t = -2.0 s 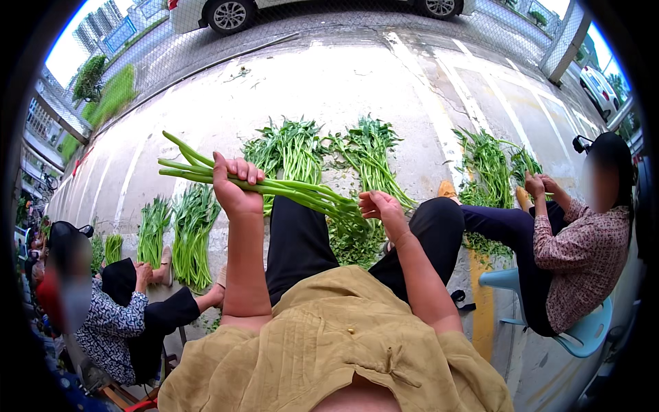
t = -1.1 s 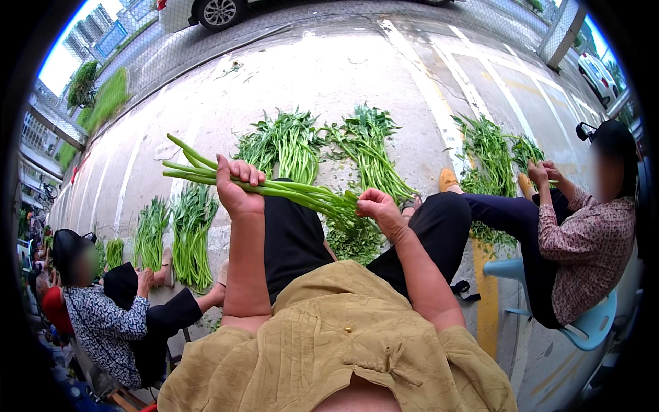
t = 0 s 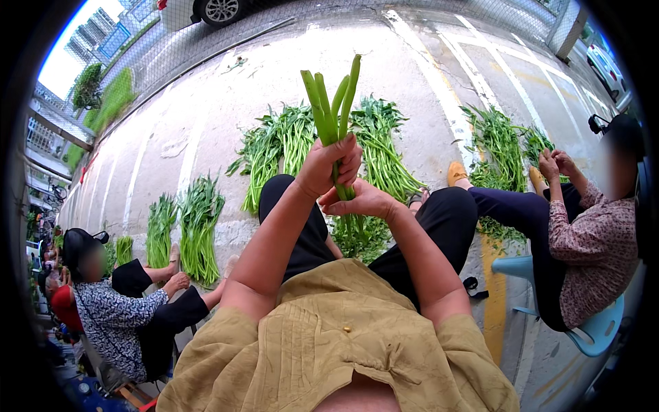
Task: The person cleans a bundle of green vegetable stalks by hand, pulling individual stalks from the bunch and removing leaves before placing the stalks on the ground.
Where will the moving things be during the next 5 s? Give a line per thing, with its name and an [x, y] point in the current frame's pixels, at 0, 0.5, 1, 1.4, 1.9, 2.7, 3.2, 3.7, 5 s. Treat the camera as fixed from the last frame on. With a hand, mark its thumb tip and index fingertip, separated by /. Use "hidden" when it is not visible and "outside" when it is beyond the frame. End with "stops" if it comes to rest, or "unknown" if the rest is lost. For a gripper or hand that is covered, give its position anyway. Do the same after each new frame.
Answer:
bunch of green vegetable stalks: [338, 163] [371, 160] [405, 164] [403, 165] [405, 166] [405, 167] [414, 171] [408, 169] [415, 171]
left hand: [347, 132]/[342, 159] [372, 125]/[374, 118] [363, 222]/[358, 211] [364, 216]/[363, 213] [360, 211]/[359, 214] [356, 211]/[354, 215] [346, 209]/[344, 209] [362, 216]/[358, 208] [351, 222]/[353, 212]
right hand: [331, 213]/[326, 200] [358, 164]/[358, 173] [398, 144]/[395, 154] [395, 146]/[392, 156] [397, 146]/[394, 154] [396, 147]/[396, 155] [415, 144]/[411, 153] [404, 146]/[402, 156] [417, 143]/[413, 152]

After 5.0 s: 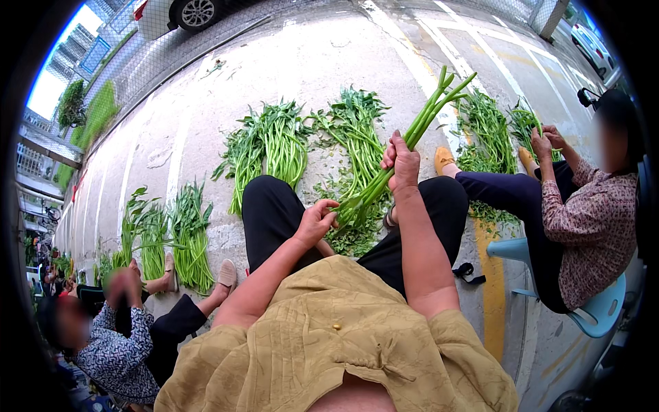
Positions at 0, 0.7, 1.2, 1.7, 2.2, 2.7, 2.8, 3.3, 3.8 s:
bunch of green vegetable stalks: [396, 161] [387, 158] [389, 159] [395, 160] [386, 160] [383, 159] [382, 160] [397, 160] [382, 164]
left hand: [337, 217]/[338, 207] [347, 210]/[345, 208] [341, 207]/[340, 210] [331, 206]/[329, 212] [346, 208]/[351, 195] [347, 209]/[346, 207] [348, 210]/[347, 208] [326, 200]/[325, 199] [346, 216]/[344, 208]
right hand: [397, 132]/[393, 141] [379, 137]/[377, 146] [382, 136]/[380, 147] [393, 134]/[391, 143] [377, 141]/[376, 148] [371, 143]/[371, 150] [370, 144]/[370, 152] [400, 132]/[396, 142] [374, 146]/[372, 155]

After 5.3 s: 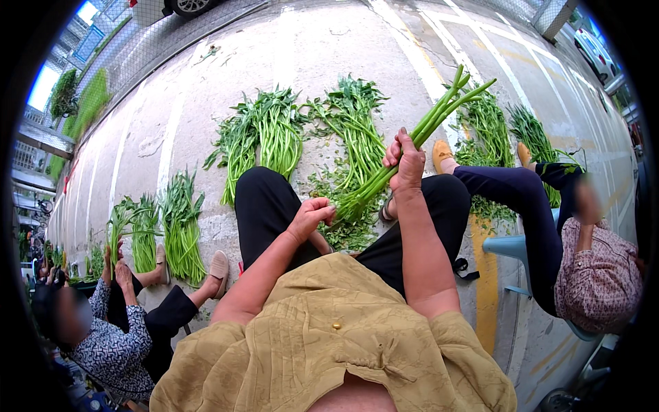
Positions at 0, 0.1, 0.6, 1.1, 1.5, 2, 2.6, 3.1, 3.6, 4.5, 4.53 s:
left hand: [337, 210]/[330, 220] [339, 219]/[323, 225] [346, 212]/[344, 210] [341, 209]/[341, 214] [328, 204]/[329, 201] [349, 209]/[348, 205] [339, 200]/[341, 201] [329, 197]/[329, 200] [346, 204]/[345, 201] stops
right hand: [402, 130]/[400, 139] [401, 130]/[399, 140] [386, 134]/[384, 146] [382, 136]/[381, 147] [394, 132]/[391, 141] [381, 136]/[380, 146] [385, 136]/[383, 145] [401, 131]/[398, 142] [385, 136]/[383, 145] stops

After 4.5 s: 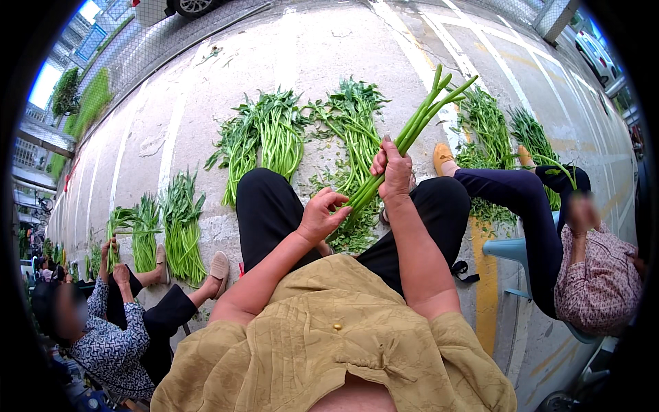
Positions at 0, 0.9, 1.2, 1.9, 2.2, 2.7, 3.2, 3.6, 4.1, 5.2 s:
left hand: [349, 210]/[346, 205] [344, 206]/[345, 209] [341, 203]/[341, 207] [350, 205]/[345, 199] [350, 206]/[348, 202] [346, 205]/[345, 205] [330, 203]/[330, 203] [353, 206]/[349, 204] [348, 206]/[345, 205] [325, 204]/[327, 206]
right hand: [386, 138]/[384, 147] [372, 143]/[371, 154] [370, 145]/[369, 155] [386, 139]/[383, 148] [374, 144]/[372, 154] [372, 144]/[371, 155] [395, 135]/[393, 145] [374, 143]/[373, 153] unknown

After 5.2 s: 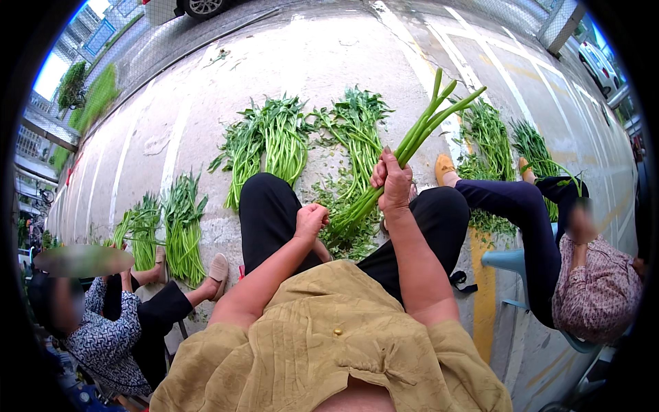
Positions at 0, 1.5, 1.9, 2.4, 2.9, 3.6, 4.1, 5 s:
bunch of green vegetable stalks: [392, 170] [373, 171] [392, 167] [361, 170] [339, 189] [290, 175] [292, 177] [296, 178]
left hand: [328, 209]/[330, 211] [345, 205]/[348, 209] [329, 209]/[329, 213] [348, 184]/[353, 176] [358, 192]/[370, 190] [278, 150]/[293, 162] [284, 154]/[297, 167] [296, 156]/[302, 175]
right hand: [386, 149]/[383, 159] [358, 159]/[357, 168] [381, 152]/[378, 160] [348, 175]/[350, 181] [332, 211]/[339, 214] [339, 189]/[340, 190] [338, 190]/[338, 189] [347, 180]/[347, 185]

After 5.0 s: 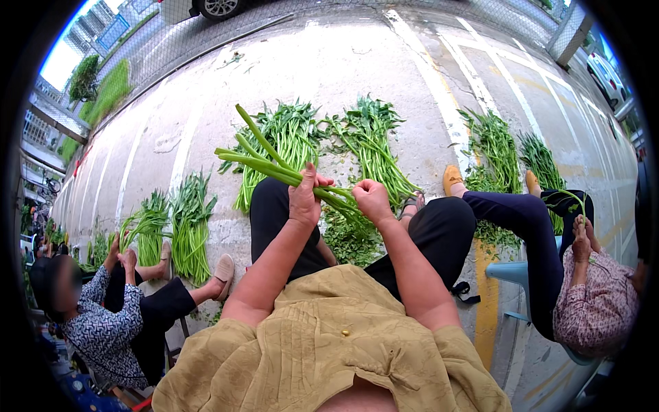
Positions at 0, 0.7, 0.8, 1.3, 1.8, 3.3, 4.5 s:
left hand: [308, 164]/[313, 182] [291, 161]/[301, 177] [295, 162]/[305, 178] [298, 163]/[304, 181] [304, 164]/[310, 183] stops
right hand: [356, 189]/[356, 193] [346, 194]/[348, 189] [343, 196]/[345, 188] [347, 193]/[347, 191] [357, 187]/[356, 192] [351, 196]/[354, 195] [345, 196]/[346, 195]

